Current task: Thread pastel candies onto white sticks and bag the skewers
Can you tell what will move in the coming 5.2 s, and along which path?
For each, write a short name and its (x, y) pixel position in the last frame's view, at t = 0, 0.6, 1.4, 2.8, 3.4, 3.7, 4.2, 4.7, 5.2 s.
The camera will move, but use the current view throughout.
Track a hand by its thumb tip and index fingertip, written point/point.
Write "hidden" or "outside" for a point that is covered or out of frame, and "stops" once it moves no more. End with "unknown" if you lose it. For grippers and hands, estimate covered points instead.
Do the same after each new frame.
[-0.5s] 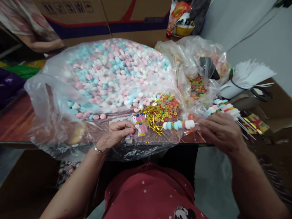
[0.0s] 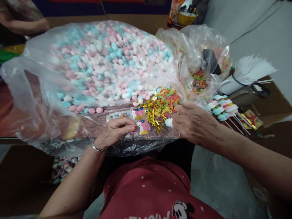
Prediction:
printed clear candy wrapper: (135, 130) (137, 128) (137, 126) (139, 128) (139, 127) (140, 127) (141, 132) (142, 145) (148, 160)
pastel candy skewer with orange rings: (172, 122) (181, 114) (169, 117) (166, 121) (170, 115) (168, 116) (163, 126) (160, 131) (161, 143)
left hand: (136, 127)/(135, 130) (138, 126)/(137, 129) (141, 125)/(140, 128) (140, 124)/(141, 125) (141, 124)/(140, 127) (142, 125)/(141, 128) (146, 128)/(144, 131) (157, 140)/(155, 141) (166, 161)/(161, 150)
right hand: (177, 122)/(181, 128) (191, 110)/(198, 114) (192, 113)/(188, 115) (186, 116)/(186, 119) (195, 112)/(191, 114) (192, 114)/(189, 115) (183, 119)/(181, 123) (177, 122)/(176, 126) (173, 127)/(176, 132)

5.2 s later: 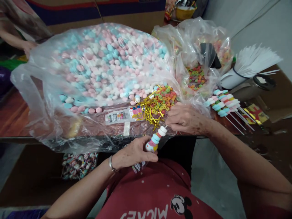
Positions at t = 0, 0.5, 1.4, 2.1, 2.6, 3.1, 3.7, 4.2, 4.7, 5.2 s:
printed clear candy wrapper: (144, 156) (143, 148) (141, 151) (143, 155) (142, 157) (143, 155) (144, 157) (144, 155) (141, 158) (141, 144)
pastel candy skewer with orange rings: (156, 139) (151, 138) (152, 142) (150, 144) (150, 147) (150, 145) (146, 152) (144, 155) (141, 158) (140, 145)
left hand: (160, 157)/(157, 146) (155, 146)/(153, 139) (152, 154)/(148, 150) (159, 152)/(155, 145) (156, 163)/(151, 154) (159, 157)/(155, 148) (158, 155)/(155, 148) (150, 134)/(152, 144) (147, 138)/(147, 142) (142, 127)/(143, 131)
right hand: (168, 123)/(171, 128) (162, 129)/(168, 133) (164, 128)/(171, 132) (157, 134)/(163, 136) (160, 132)/(167, 134) (157, 136)/(165, 138) (155, 138)/(157, 141) (155, 128)/(152, 130) (151, 131)/(150, 133) (142, 138)/(146, 127)

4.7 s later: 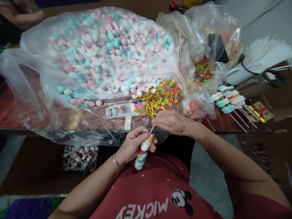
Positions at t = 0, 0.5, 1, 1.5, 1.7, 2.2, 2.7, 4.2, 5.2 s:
printed clear candy wrapper: (143, 152) (143, 138) (144, 139) (140, 151) (139, 147) (141, 142) (143, 137) (139, 142) hidden
pastel candy skewer with orange rings: (143, 153) (142, 140) (143, 140) (140, 152) (138, 148) (141, 143) (143, 138) (138, 142) hidden
left hand: (150, 133)/(149, 136) (144, 122)/(145, 126) (147, 126)/(145, 130) (150, 137)/(154, 145) (152, 133)/(149, 142) (156, 140)/(155, 143) (151, 125)/(149, 130) (158, 144)/(155, 141) (152, 137)/(154, 136)
right hand: (154, 125)/(152, 128) (144, 132)/(148, 122) (148, 128)/(147, 123) (153, 135)/(150, 138) (158, 132)/(151, 128) (157, 138)/(160, 143) (179, 104)/(176, 103) (155, 138)/(152, 138) (155, 132)/(154, 134)

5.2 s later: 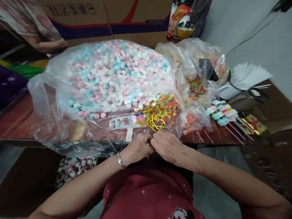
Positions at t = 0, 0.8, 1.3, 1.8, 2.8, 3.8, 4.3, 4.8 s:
printed clear candy wrapper: (127, 121) (127, 121) (127, 121) (127, 120) (134, 122) (153, 142) (143, 133) (137, 133)
pastel candy skewer with green rings: hidden hidden hidden hidden hidden (217, 118) (180, 127) (164, 129)
left hand: (152, 149)/(153, 147) (132, 136)/(141, 149) unknown
right hand: (154, 144)/(154, 145) (142, 138)/(139, 140) (138, 117)/(139, 119) (137, 117)/(136, 117) (149, 122)/(150, 126) (232, 134)/(229, 136) (207, 132)/(202, 128) (190, 130)/(184, 127)

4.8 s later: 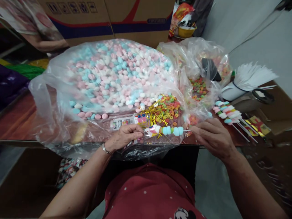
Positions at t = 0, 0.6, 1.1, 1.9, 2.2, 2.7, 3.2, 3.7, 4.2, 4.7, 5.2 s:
printed clear candy wrapper: (139, 136) (139, 141) (138, 138) (156, 134) (161, 134) (162, 136) (161, 136) (160, 136) (155, 136) (153, 141) (151, 137)
pastel candy skewer with green rings: (167, 131) (167, 132) (170, 131) (177, 129) (177, 129) (175, 130) (174, 131) (176, 131) (190, 128) (179, 126) (175, 135)
left hand: (144, 135)/(141, 137) (144, 140)/(148, 137) (142, 137)/(146, 133) (161, 129)/(157, 132) (167, 128)/(163, 131) (167, 130)/(164, 133) (166, 129)/(164, 133) (167, 130)/(164, 132) (159, 133)/(158, 136) (157, 137)/(158, 139) (156, 137)/(153, 141)

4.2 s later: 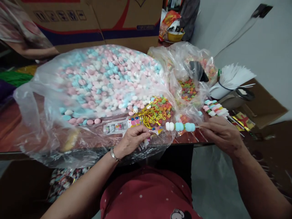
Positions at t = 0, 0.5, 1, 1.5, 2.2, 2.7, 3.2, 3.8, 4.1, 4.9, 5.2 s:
printed clear candy wrapper: (148, 137) (146, 142) (143, 139) (139, 140) (139, 149) (142, 162) (129, 129) (126, 125) (133, 125) (135, 122) (141, 124)
pastel candy skewer with green rings: (180, 127) (169, 125) (166, 135) (162, 134) (158, 142) (154, 154) (151, 133) (138, 134) (141, 134) (143, 132) (145, 132)
left hand: (151, 134)/(150, 137) (150, 138)/(150, 140) (148, 138)/(146, 142) (146, 136)/(143, 142) (149, 147)/(146, 151) (155, 156)/(159, 146) unknown
right hand: (201, 127)/(197, 128) (192, 126)/(189, 125) (189, 132)/(184, 130) (183, 131)/(181, 131) (178, 135)/(177, 136) (170, 145)/(171, 148) (171, 139)/(167, 140) (154, 147)/(151, 149) (150, 149)/(149, 154) (151, 147)/(150, 153) (150, 144)/(147, 151)

